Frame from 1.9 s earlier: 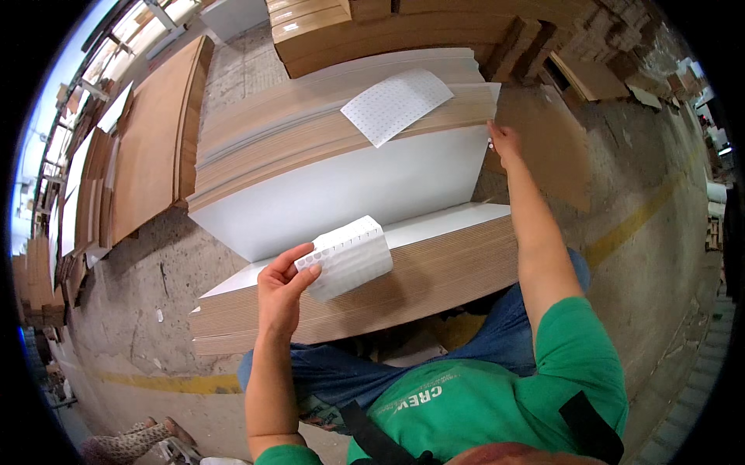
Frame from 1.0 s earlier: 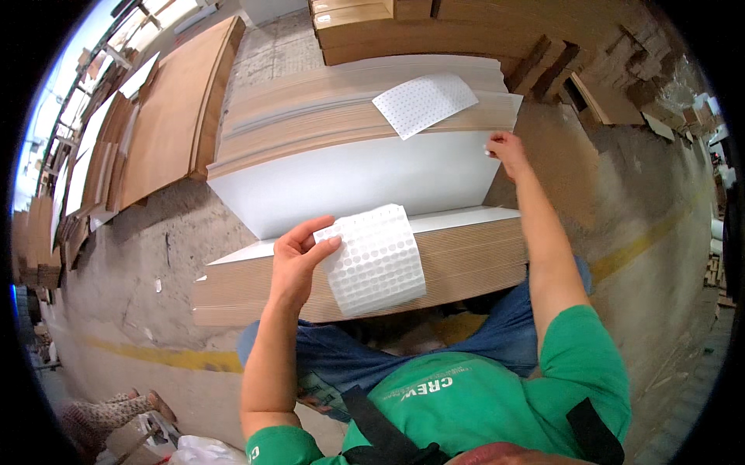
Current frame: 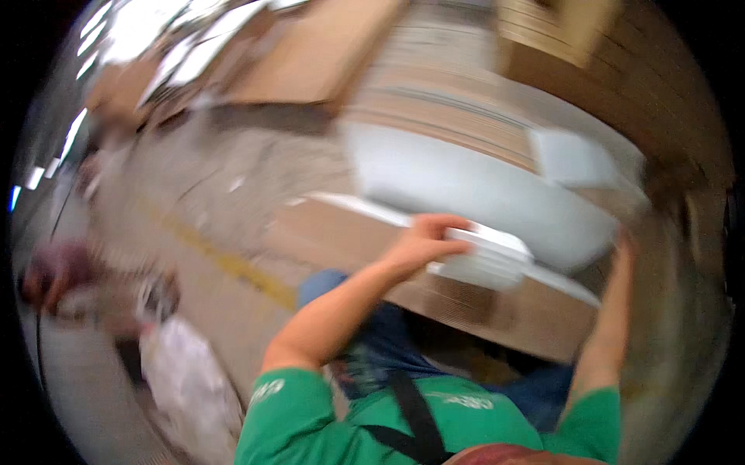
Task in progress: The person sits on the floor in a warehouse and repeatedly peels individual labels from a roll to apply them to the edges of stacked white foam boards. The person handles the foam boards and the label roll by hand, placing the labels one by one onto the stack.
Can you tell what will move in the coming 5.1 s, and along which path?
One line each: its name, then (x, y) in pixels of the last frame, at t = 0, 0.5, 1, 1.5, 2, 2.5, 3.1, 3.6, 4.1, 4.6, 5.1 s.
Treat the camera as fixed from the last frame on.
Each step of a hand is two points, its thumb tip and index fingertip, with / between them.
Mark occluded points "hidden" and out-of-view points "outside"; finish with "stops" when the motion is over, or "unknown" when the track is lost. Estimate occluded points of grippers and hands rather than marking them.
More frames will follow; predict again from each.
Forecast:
sheet of round stickers: (483, 256) (491, 262) (474, 233) (462, 265) (484, 244) (475, 226) (464, 243) (463, 270) (472, 268) (467, 264) (457, 256)
white board: (477, 195) (470, 192) (489, 199) (520, 264) (520, 264) (520, 264) hidden hidden hidden hidden hidden
white board: hidden hidden hidden (506, 199) (512, 204) (511, 217) (503, 239) (497, 254) stops
white board: hidden hidden hidden hidden hidden (513, 194) (513, 194) (513, 194) (513, 194) (524, 201) (528, 214)
left hand: (469, 248)/(471, 229) (483, 248)/(484, 229) (453, 221)/(457, 202) (445, 220)/(447, 205) (455, 233)/(458, 217) (446, 223)/(445, 199) (465, 245)/(467, 218) (461, 234)/(469, 224) (460, 239)/(466, 230) (460, 243)/(464, 234) (447, 233)/(453, 222)
right hand: (621, 232)/(620, 229) (633, 223)/(628, 230) (627, 253)/(627, 251) (600, 226)/(606, 222) (624, 231)/(627, 238) (626, 248)/(622, 252) (501, 245)/(498, 233) (482, 251)/(481, 243) (597, 226)/(597, 227) (623, 227)/(619, 232) (617, 220)/(617, 225)

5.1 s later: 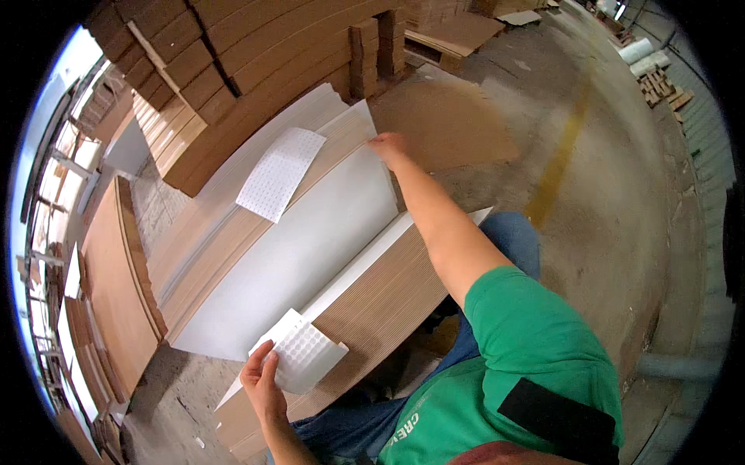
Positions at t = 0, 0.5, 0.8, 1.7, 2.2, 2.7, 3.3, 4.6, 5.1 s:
sheet of round stickers: (300, 352) (292, 347) (303, 353) (291, 344) (284, 346) (289, 344) (289, 343) (297, 345) (275, 345)
white board: (297, 265) (296, 271) (326, 294) (326, 294) hidden hidden hidden hidden hidden
white board: hidden hidden (284, 268) (290, 259) (331, 284) (338, 285) (338, 285) (338, 285) hidden
white board: hidden hidden hidden hidden (276, 270) (276, 270) (284, 266) (295, 252) (310, 258)
left hand: (275, 354)/(271, 342) (270, 357)/(263, 343) (267, 357)/(262, 345) (269, 354)/(265, 344) (267, 358)/(262, 347) (272, 356)/(268, 346) (271, 356)/(267, 344) (271, 356)/(267, 346) (261, 362)/(252, 350)
right hand: (371, 142)/(376, 142) (391, 144)/(398, 149) (403, 148)/(404, 143) (375, 136)/(387, 142) (392, 149)/(395, 146) (357, 164)/(363, 154) (377, 137)/(386, 142) (369, 140)/(375, 143) (385, 154)/(391, 149)

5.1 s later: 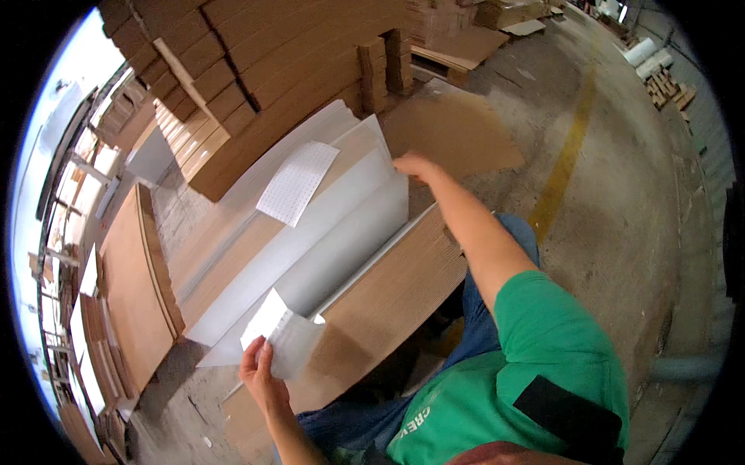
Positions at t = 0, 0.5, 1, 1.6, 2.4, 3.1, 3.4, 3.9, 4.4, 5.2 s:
sheet of round stickers: (283, 334) (293, 346) (307, 341) (306, 334) (298, 331) (286, 333) (280, 339) (283, 340) (293, 346) (295, 330)
white board: (324, 262) (327, 273) (331, 290) (331, 290) (331, 290) (331, 290) hidden hidden hidden hidden
white board: (291, 242) (291, 242) (291, 242) (291, 242) (300, 261) (304, 264) (314, 281) (325, 284) (340, 288) (340, 288)
white board: hidden hidden hidden hidden hidden (269, 270) (269, 270) (269, 270) (269, 270) (310, 261)
left hand: (268, 347)/(261, 337) (291, 356)/(279, 343) (290, 340)/(282, 329) (286, 337)/(282, 327) (282, 337)/(278, 327) (272, 338)/(269, 328) (266, 342)/(262, 332) (279, 346)/(268, 334) (272, 343)/(266, 332) (279, 335)/(278, 330)
right hand: (395, 167)/(401, 163) (317, 318)/(308, 310) (319, 315)/(314, 312) (365, 184)/(368, 179) (382, 146)/(389, 151) (399, 153)/(401, 154) (416, 162)/(421, 168) (308, 310)/(298, 305) (315, 266)/(316, 262) (387, 147)/(394, 151)

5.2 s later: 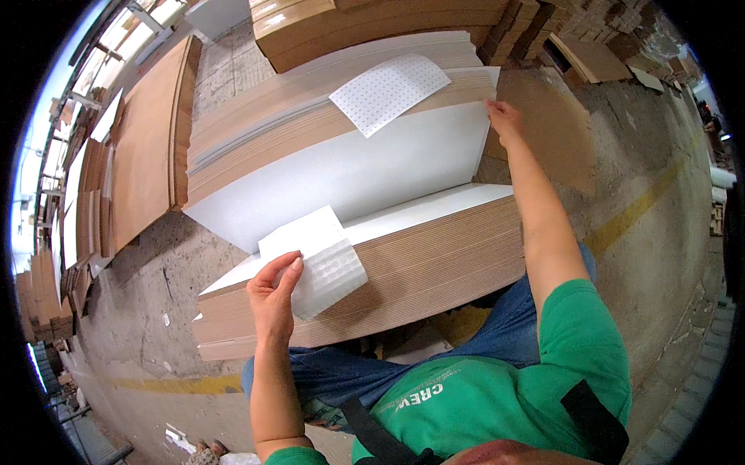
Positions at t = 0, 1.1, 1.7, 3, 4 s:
sheet of round stickers: (319, 262) (324, 275) (345, 283) (365, 303) (367, 279)
white board: (349, 177) hidden hidden hidden (394, 223)
left hand: (298, 263)/(297, 254) (323, 294)/(310, 266) (329, 282)/(331, 274) (334, 296)/(333, 278) (328, 293)/(322, 261)
right hand: (485, 101)/(488, 107) (348, 288)/(335, 257) (363, 263)/(361, 254) (335, 304)/(332, 294) (398, 171)/(390, 165)

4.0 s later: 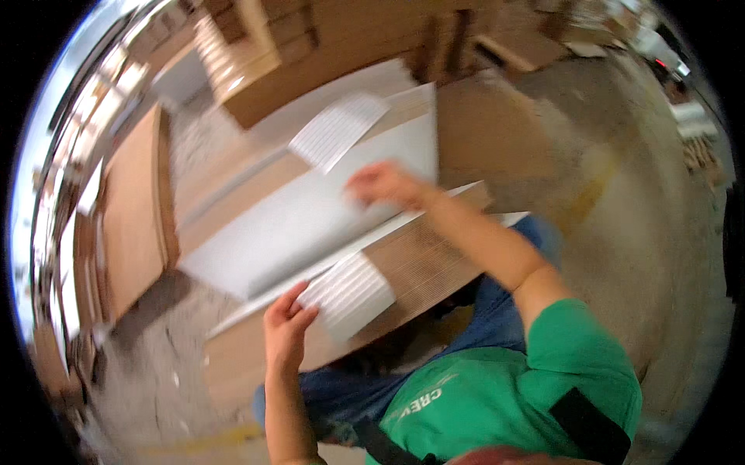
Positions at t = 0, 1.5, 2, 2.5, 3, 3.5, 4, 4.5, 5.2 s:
sheet of round stickers: (347, 294) (342, 295) (343, 293) (345, 294) (343, 291) (340, 291) (336, 292) (339, 294) (333, 283)
white board: (317, 217) (343, 233) (331, 241) (331, 241) (331, 241) (331, 241) hidden hidden hidden
white board: hidden (311, 203) (311, 203) (311, 203) (312, 202) (317, 213) (327, 243) (327, 243) hidden
white board: hidden hidden hidden hidden hidden (309, 193) (309, 193) (315, 209) (330, 226)
right hand: (354, 196)/(347, 193) (457, 140)/(460, 141) (401, 136)/(411, 130) (406, 135)/(411, 130) (427, 118)/(434, 122) (443, 131)/(450, 133) (399, 133)/(404, 125) (417, 117)/(424, 125) (419, 133)/(421, 126)

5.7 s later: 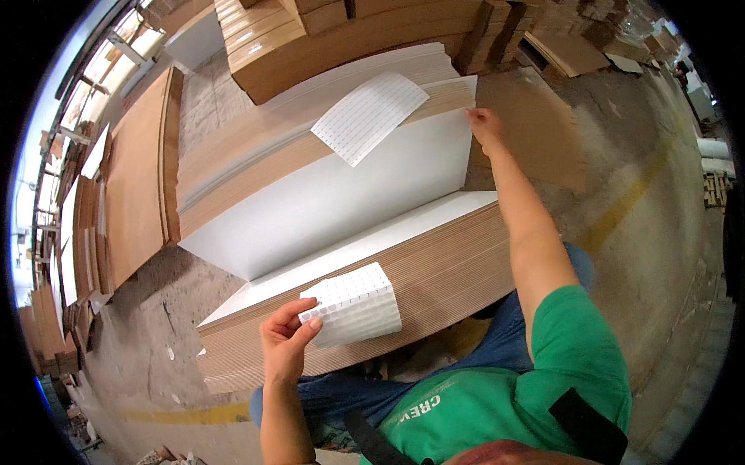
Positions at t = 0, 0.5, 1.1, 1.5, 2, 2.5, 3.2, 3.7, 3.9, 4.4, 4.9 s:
sheet of round stickers: (353, 306) (328, 302) (324, 310) (314, 334) (333, 340) (347, 322) (346, 320) (348, 311) stops
white board: (340, 200) (366, 213) (368, 229) (369, 244) (372, 268) (372, 268) (372, 268) (372, 268) (372, 268) hidden hidden
white board: hidden hidden (335, 201) (335, 201) (335, 201) (335, 201) (344, 198) (349, 195) (344, 200) (368, 244) (359, 244)
left hand: (319, 322)/(312, 301) (292, 318)/(277, 298) (315, 318)/(296, 287) (322, 330)/(307, 305) (318, 319)/(317, 296) (322, 311)/(320, 292) (326, 315)/(325, 300) (329, 310)/(329, 295) (328, 312)/(326, 298) (329, 316)/(327, 298) (329, 320)/(326, 304)
right hand: (465, 114)/(471, 116) (472, 117)/(472, 123) (427, 192)/(424, 183) (331, 319)/(313, 315) (345, 318)/(335, 313) (445, 132)/(449, 131) (472, 104)/(479, 111) (486, 102)/(491, 109) (477, 105)/(480, 113) (510, 139)/(513, 139) (452, 120)/(463, 115)

